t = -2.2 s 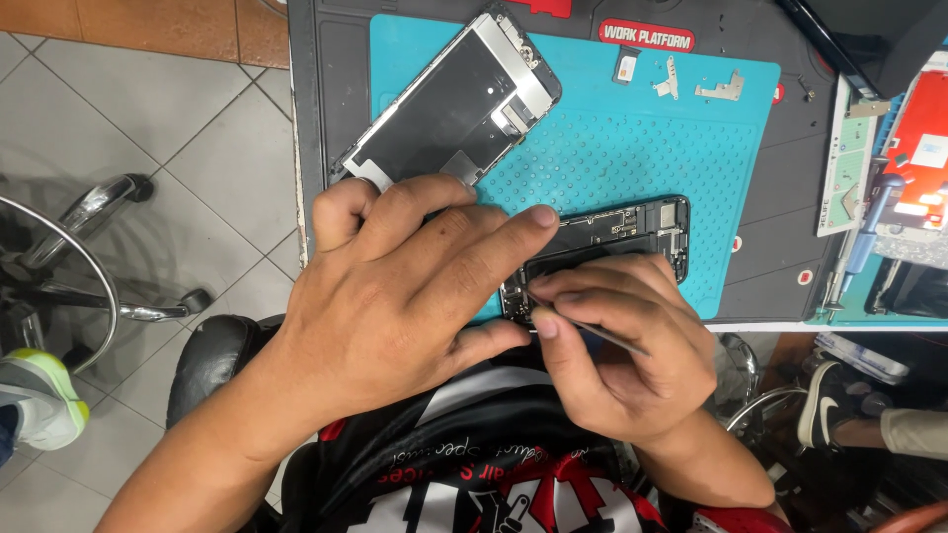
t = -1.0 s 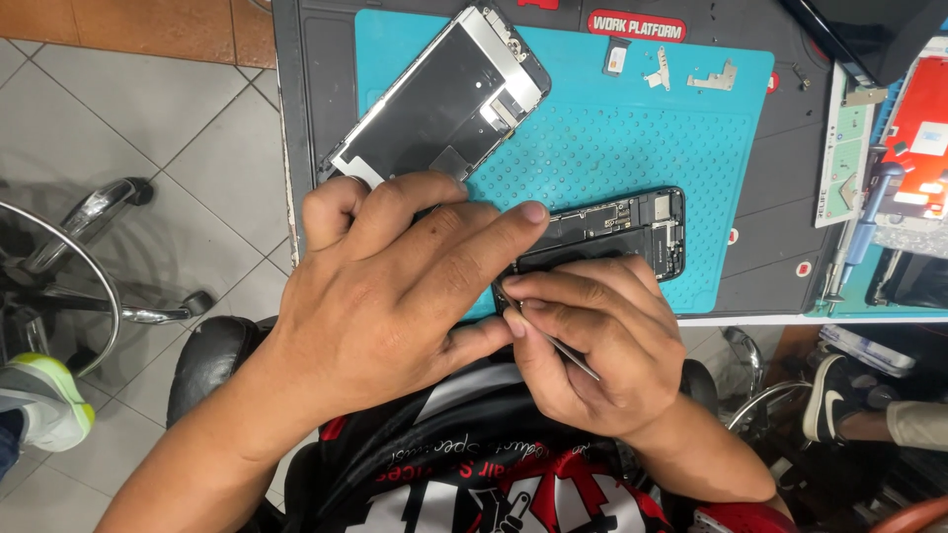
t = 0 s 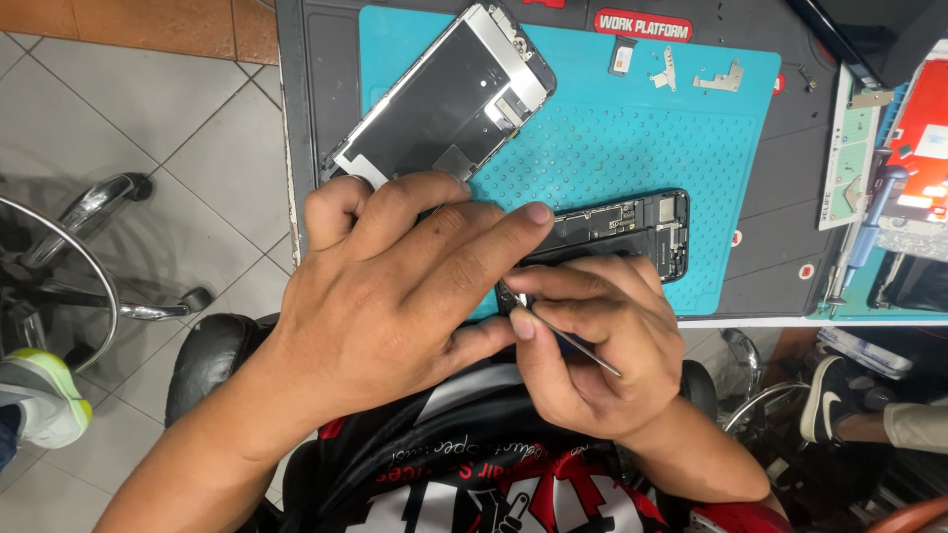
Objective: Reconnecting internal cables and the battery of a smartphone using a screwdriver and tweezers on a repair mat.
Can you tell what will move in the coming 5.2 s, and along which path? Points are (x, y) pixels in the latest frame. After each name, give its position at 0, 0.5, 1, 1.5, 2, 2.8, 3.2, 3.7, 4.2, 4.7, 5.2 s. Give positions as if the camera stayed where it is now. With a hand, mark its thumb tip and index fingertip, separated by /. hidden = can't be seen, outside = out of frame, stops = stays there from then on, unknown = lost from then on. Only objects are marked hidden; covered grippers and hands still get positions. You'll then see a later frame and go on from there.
flat metal pry tool: (567, 338) (577, 358) (585, 303) (585, 321) (586, 339) (553, 344) (559, 339) (562, 336) (564, 332) (563, 333) (674, 381)
left hand: (547, 313)/(533, 211) (549, 324)/(535, 212) (539, 330)/(533, 211) (546, 313)/(535, 212) (545, 324)/(488, 270) (542, 309)/(500, 254) (543, 314)/(500, 252) (543, 308)/(500, 252) (544, 310)/(501, 251) (542, 309)/(500, 250) (547, 333)/(506, 250)
right hand: (521, 308)/(544, 320) (556, 326)/(546, 316) (568, 297)/(556, 291) (556, 323)/(566, 327) (561, 314)/(566, 309) (518, 311)/(530, 319) (516, 306)/(536, 320) (521, 304)/(536, 316) (524, 302)/(537, 312) (523, 303)/(536, 313) (629, 360)/(651, 360)

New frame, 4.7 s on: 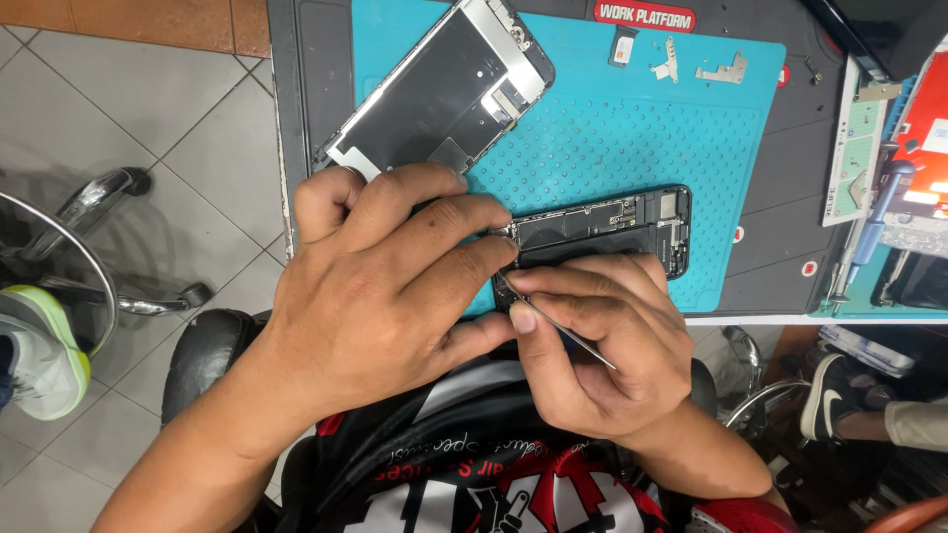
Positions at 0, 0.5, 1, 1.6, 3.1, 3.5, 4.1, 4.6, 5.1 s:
flat metal pry tool: (563, 329) (676, 379) (775, 251) (757, 222) stops
blue screwdriver: (872, 232) (872, 232) (872, 232) (872, 232) (592, 359) (589, 356) (587, 355) (871, 356) (928, 221)
left hand: (541, 305)/(499, 244) (546, 329)/(505, 244) (545, 330)/(506, 243) (542, 324)/(499, 255) (542, 324)/(495, 246) (537, 326)/(497, 244) (543, 326)/(500, 242) (542, 327)/(496, 245) (539, 320)/(495, 248)
right hand: (522, 298)/(536, 309) (630, 357)/(653, 357) (753, 278)/(782, 252) outside (590, 372)/(620, 360) (586, 367)/(619, 356) (585, 366)/(618, 357) (918, 387)/(917, 366) (893, 232)/(939, 225)

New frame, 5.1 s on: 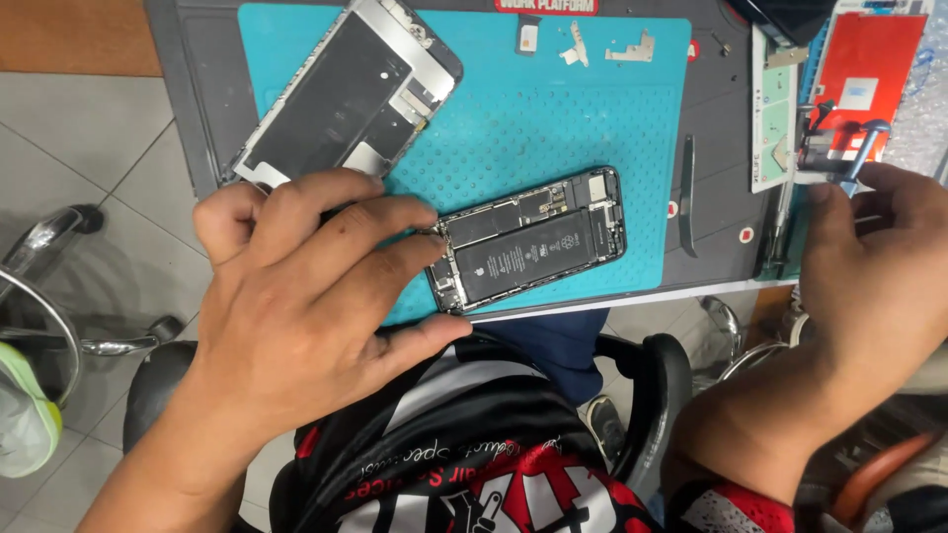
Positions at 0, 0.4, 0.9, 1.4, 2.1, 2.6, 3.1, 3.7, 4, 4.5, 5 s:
flat metal pry tool: (687, 195) (687, 195) (693, 185) (741, 263) (481, 351) (476, 332) (477, 335) (496, 321) (503, 294) (492, 260) (515, 303)
blue screwdriver: (852, 178) (842, 187) (785, 199) stops
right hand: (827, 192)/(867, 180) (813, 198)/(854, 186) (696, 213)/(718, 216) (691, 304)/(737, 175) (461, 341)/(462, 317) (480, 319)/(471, 308) (481, 322)/(470, 307) (485, 310)/(472, 295) (490, 288)/(480, 275) (481, 268)/(468, 253) (482, 300)/(492, 295)

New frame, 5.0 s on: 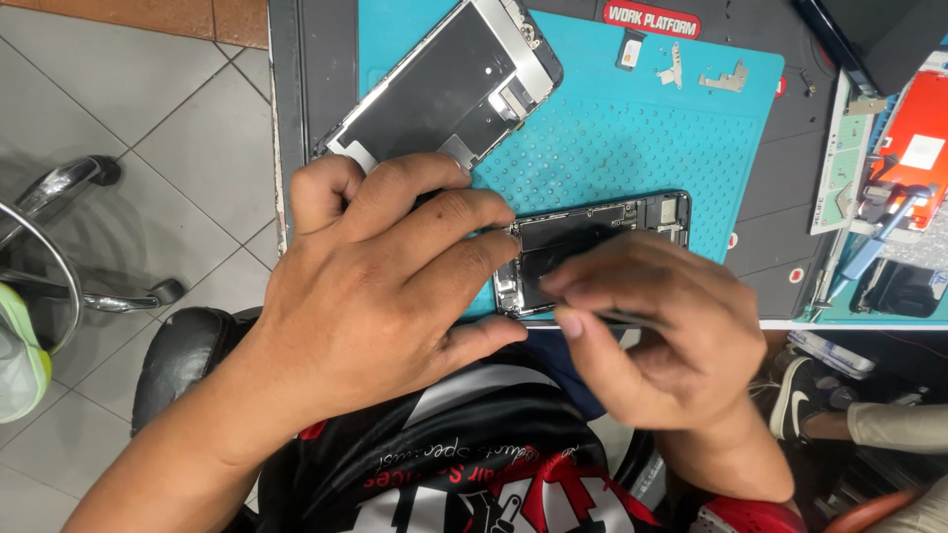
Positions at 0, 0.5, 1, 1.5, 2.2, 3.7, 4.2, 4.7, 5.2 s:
flat metal pry tool: (607, 314) (564, 316) (555, 313) (558, 313) (557, 309) (557, 310) (558, 313) (554, 313) (586, 319)
right hand: (560, 306)/(571, 302) (535, 308)/(555, 308) (529, 301)/(548, 309) (532, 305)/(550, 308) (530, 303)/(548, 306) (534, 302)/(551, 305) (535, 303)/(556, 308) (532, 304)/(547, 310) (577, 318)/(591, 308)

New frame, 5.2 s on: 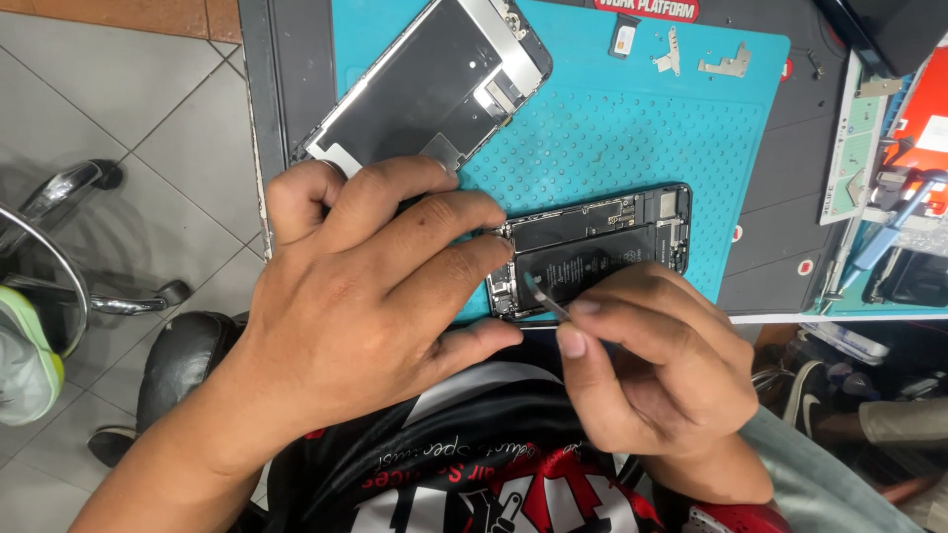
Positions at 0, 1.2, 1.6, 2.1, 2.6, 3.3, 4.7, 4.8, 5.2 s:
opened smartphone body with battery: (588, 250) (585, 242) (585, 243) (586, 242) (587, 244) (586, 245) (598, 257) (595, 256) (596, 270)
flat metal pry tool: (578, 323) (541, 296) (567, 309) (613, 325) (576, 309) (547, 302) hidden hidden (762, 229)
left hand: (541, 328)/(491, 250) (526, 310)/(487, 244) (527, 313)/(487, 242) (530, 309)/(489, 243) (528, 314)/(490, 241) (532, 314)/(488, 244) (545, 339)/(502, 250) (544, 341)/(506, 249) (550, 325)/(527, 232)
right hand: (569, 322)/(583, 312) (540, 300)/(543, 291) (555, 318)/(568, 295) (589, 313)/(609, 299) (574, 322)/(580, 296) (547, 325)/(537, 295) (630, 309)/(687, 202) (624, 308)/(660, 189) (607, 336)/(687, 249)

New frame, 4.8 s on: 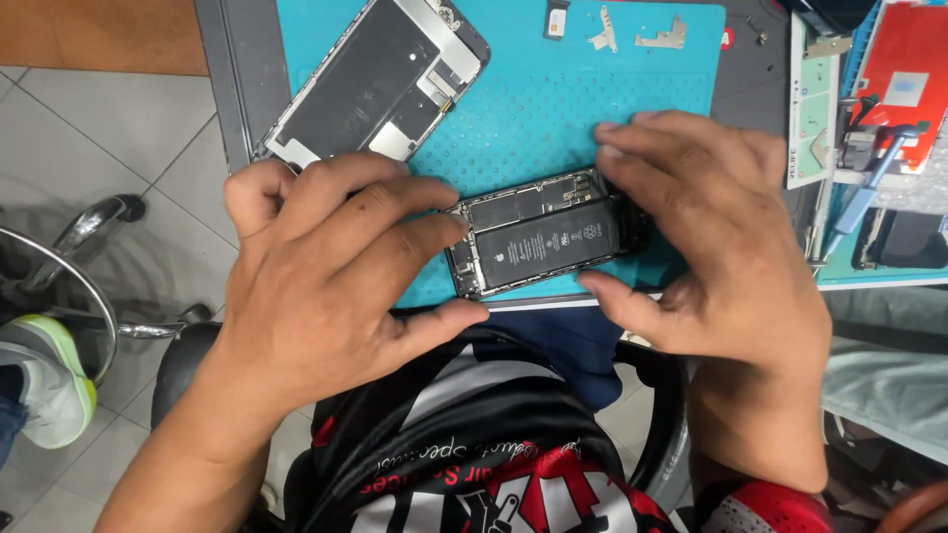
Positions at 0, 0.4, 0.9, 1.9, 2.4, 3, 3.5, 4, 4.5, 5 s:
opened smartphone body with battery: (548, 231) (550, 245) (563, 252) (555, 250) (570, 249) (571, 249) (571, 249) (557, 239) stops
silver pen-shaped precision tool: hidden (821, 215) (821, 215) (821, 215) (815, 196) (682, 376) (559, 408) (554, 232) (550, 222) (551, 223)
left hand: (490, 308)/(452, 225) (497, 293)/(469, 207) (497, 294)/(475, 195) (516, 298)/(472, 186) (526, 295)/(492, 180) (589, 424)/(630, 406) (593, 422)/(591, 370) (510, 267)/(457, 223) stops
right hand: (581, 280)/(602, 161) (568, 310)/(633, 217) outside (876, 238)/(847, 260) (806, 240)/(804, 255) (728, 421)/(729, 409) (575, 408)/(567, 323) (581, 257)/(569, 238) (582, 247)/(569, 224) (581, 245)/(571, 223)

